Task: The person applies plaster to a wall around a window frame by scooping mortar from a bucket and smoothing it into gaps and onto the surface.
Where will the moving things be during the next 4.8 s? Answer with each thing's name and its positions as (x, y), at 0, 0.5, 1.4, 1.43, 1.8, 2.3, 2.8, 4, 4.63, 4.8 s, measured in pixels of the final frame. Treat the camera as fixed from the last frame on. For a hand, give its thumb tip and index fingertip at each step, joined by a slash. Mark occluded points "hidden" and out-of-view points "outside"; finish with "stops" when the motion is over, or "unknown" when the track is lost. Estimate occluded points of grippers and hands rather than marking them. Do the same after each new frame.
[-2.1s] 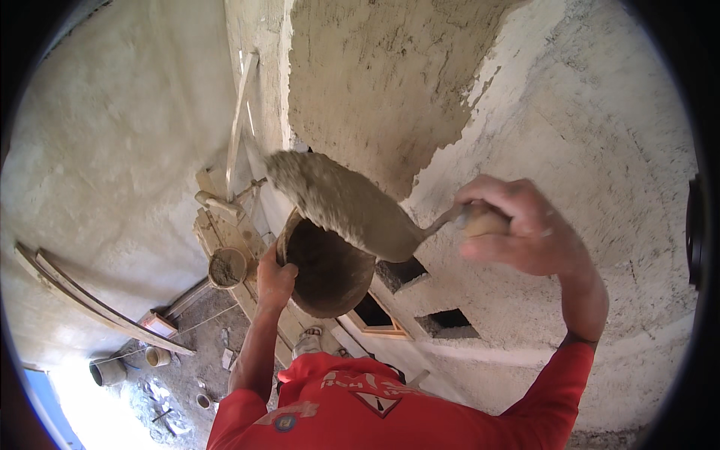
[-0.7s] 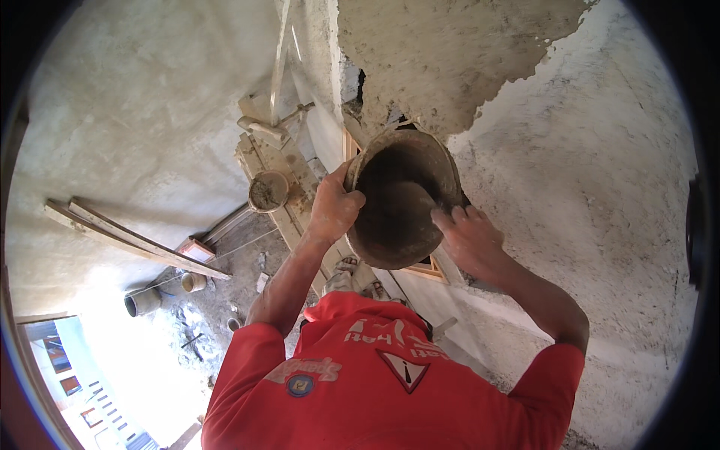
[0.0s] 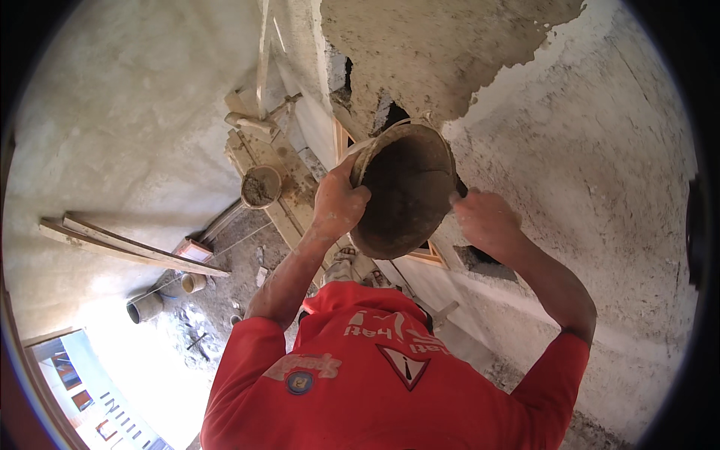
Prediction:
mortar-coated dark bucket: (402, 191) (393, 187) (338, 143) (330, 144) (292, 172) (312, 190) (408, 220) (402, 290) (408, 292) (409, 297)
wooden-handled trowel: (436, 191) (392, 208) (387, 121) (377, 112) (256, 88) (604, 57) (460, 293) (369, 353) (391, 359) (391, 362)
left hand: (362, 190)/(363, 156) (353, 189)/(351, 154) (297, 161)/(293, 134) (292, 161)/(287, 135) (259, 184)/(249, 159) (286, 205)/(280, 184) (376, 221)/(379, 202) (398, 272)/(407, 266) (406, 280)/(413, 274) (408, 282)/(415, 278)
right hand: (465, 215)/(460, 202) (414, 227)/(418, 213) (422, 149)/(433, 136) (418, 139)/(430, 126) (385, 71)/(352, 23) (616, 89)/(622, 72) (458, 316)/(462, 310) (365, 348)/(365, 349) (385, 350)/(383, 351) (377, 349)/(378, 354)

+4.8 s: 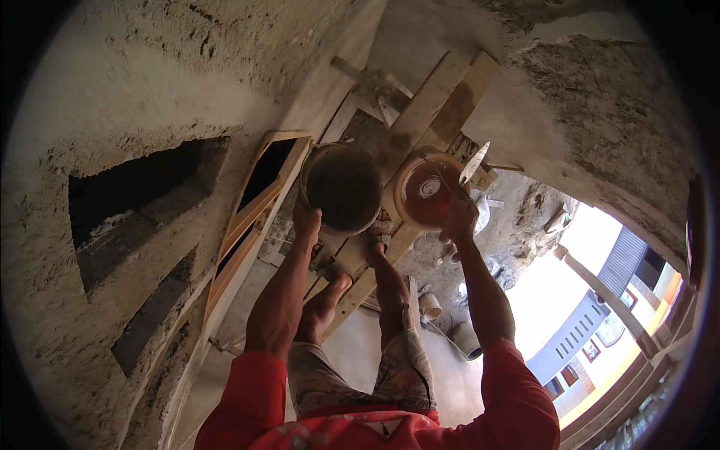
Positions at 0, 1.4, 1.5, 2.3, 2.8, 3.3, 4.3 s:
mortar-coated dark bucket: (341, 189) (408, 199) (406, 200) (400, 196) (325, 202) (290, 221) (264, 373)
wooden-handled trowel: (468, 174) (485, 222) (483, 222) (527, 227) (495, 184) (474, 188) (295, 339)
orange water bucket: (430, 190) (464, 254) (462, 255) (472, 252) (449, 196) (438, 185) (420, 224)
left hand: (315, 211)/(306, 191) (378, 215)/(366, 196) (378, 215)/(365, 196) (369, 219)/(358, 197) (314, 243)/(304, 230) (281, 284)/(270, 270) (243, 394)/(210, 354)
right hand: (448, 209)/(456, 200) (496, 266)/(495, 260) (494, 267)/(494, 262) (515, 279)/(520, 271) (482, 206)/(483, 210) (446, 193)/(449, 189) (346, 363)/(329, 331)

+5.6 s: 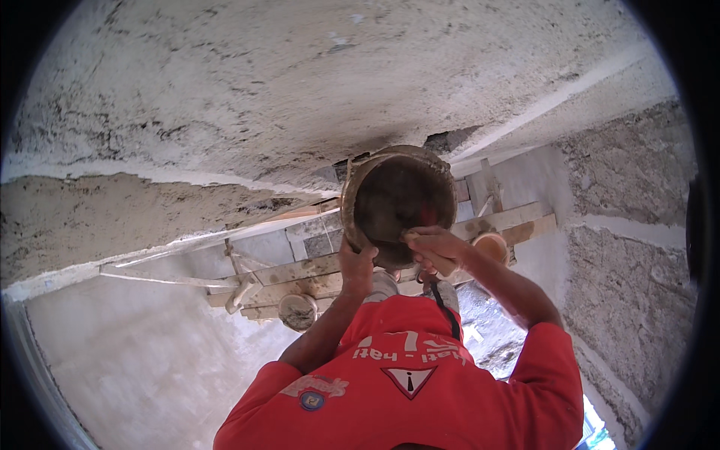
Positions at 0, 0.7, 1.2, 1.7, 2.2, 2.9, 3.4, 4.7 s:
mortar-coated dark bucket: (398, 207) (402, 201) (409, 212) (400, 234) (355, 256) (318, 270) (308, 269) (299, 273)
wooden-handled trowel: (406, 233) (417, 212) (429, 214) (431, 239) (353, 234) (298, 252) (322, 246) (315, 262)
left hand: (372, 247)/(361, 228) (378, 241)/(367, 217) (392, 256)/(377, 235) (393, 274)/(375, 258) (348, 285)/(325, 271) (319, 298)/(302, 285) (312, 299)/(292, 285) (312, 306)/(292, 296)
right hand: (408, 246)/(405, 246) (429, 221)/(424, 226) (458, 217)/(444, 203) (455, 236)/(443, 232) (373, 227)/(364, 221) (315, 245)/(308, 236) (332, 240)/(333, 233) (334, 256)/(321, 254)

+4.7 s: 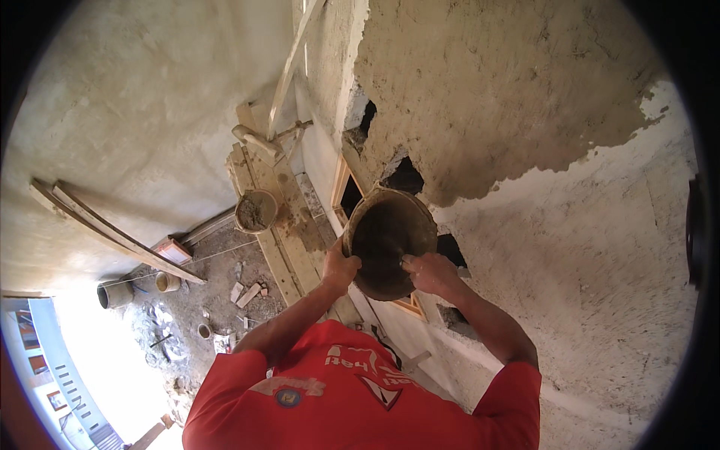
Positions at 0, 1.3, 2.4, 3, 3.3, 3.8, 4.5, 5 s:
mortar-coated dark bucket: (389, 244) (373, 249) (368, 267) (357, 241) (361, 243) (370, 247) (374, 232) (374, 237)
wooden-handled trowel: (401, 256) (384, 254) (386, 276) (383, 235) (368, 257) (380, 238) (384, 220) (384, 217)
left hand: (357, 260)/(355, 235) (342, 267)/(340, 243) (337, 274)/(338, 246) (329, 258)/(326, 235) (331, 256)/(330, 234) (340, 262)/(338, 239) (344, 248)/(341, 225) (346, 248)/(343, 225)
right hand: (415, 275)/(407, 261) (401, 270)/(396, 263) (396, 284)/(391, 280) (401, 259)/(395, 242) (388, 277)/(380, 268) (391, 254)/(392, 254) (403, 251)/(394, 235) (402, 243)/(401, 240)

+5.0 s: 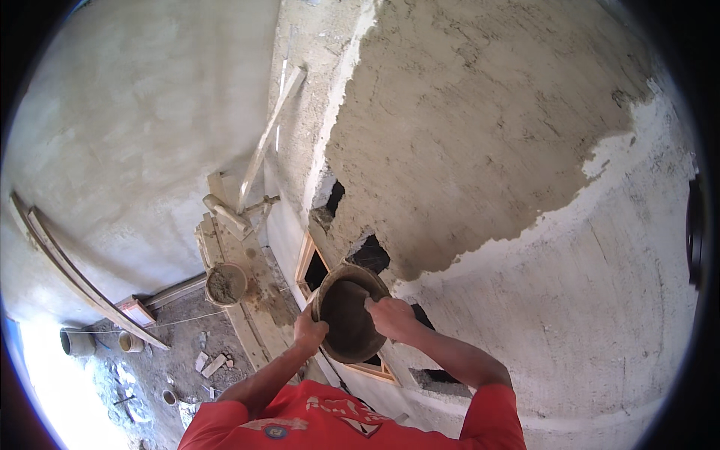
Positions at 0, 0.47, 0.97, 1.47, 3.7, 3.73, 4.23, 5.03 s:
mortar-coated dark bucket: (351, 314) (359, 327) (360, 320) (345, 324) (341, 327) (342, 327) (351, 324) (361, 325)
wooden-handled trowel: (361, 296) (367, 330) (374, 313) (351, 335) (345, 344) (343, 343) (357, 343) (366, 323)
left hand: (325, 325)/(322, 304) (335, 335)/(330, 312) (334, 336)/(329, 316) (318, 342)/(313, 319) (315, 344)/(310, 322) (315, 344)/(310, 321) (325, 341)/(321, 317) (333, 339)/(330, 317)
right hand: (379, 319)/(377, 316) (384, 345)/(382, 344) (392, 329)/(389, 322) (366, 352)/(356, 336) (362, 352)/(357, 349) (363, 351)/(357, 347) (378, 354)/(368, 348) (384, 338)/(379, 329)

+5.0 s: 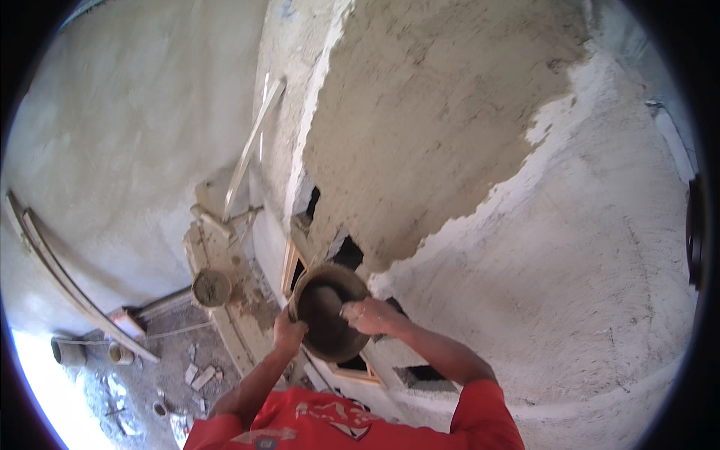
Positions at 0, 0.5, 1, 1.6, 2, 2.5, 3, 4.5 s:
mortar-coated dark bucket: (331, 312) (326, 308) (328, 302) (324, 286) (307, 274) (258, 287) (273, 299) (301, 267)
wooden-handled trowel: (334, 308) (333, 305) (343, 319) (329, 298) (323, 274) (305, 170) (478, 152) (325, 265)
left hand: (304, 326)/(300, 305) (298, 321)/(295, 300) (301, 311)/(296, 285) (293, 304)/(290, 275) (278, 294)/(275, 270) (234, 310)/(225, 288) (247, 316)/(242, 296) (270, 288)/(265, 263)
right hand: (352, 322)/(348, 314) (355, 317)/(357, 312) (353, 325)/(357, 320) (345, 316)/(352, 304) (350, 295)/(354, 280) (359, 191)/(352, 162) (475, 177)/(481, 156) (358, 285)/(357, 264)

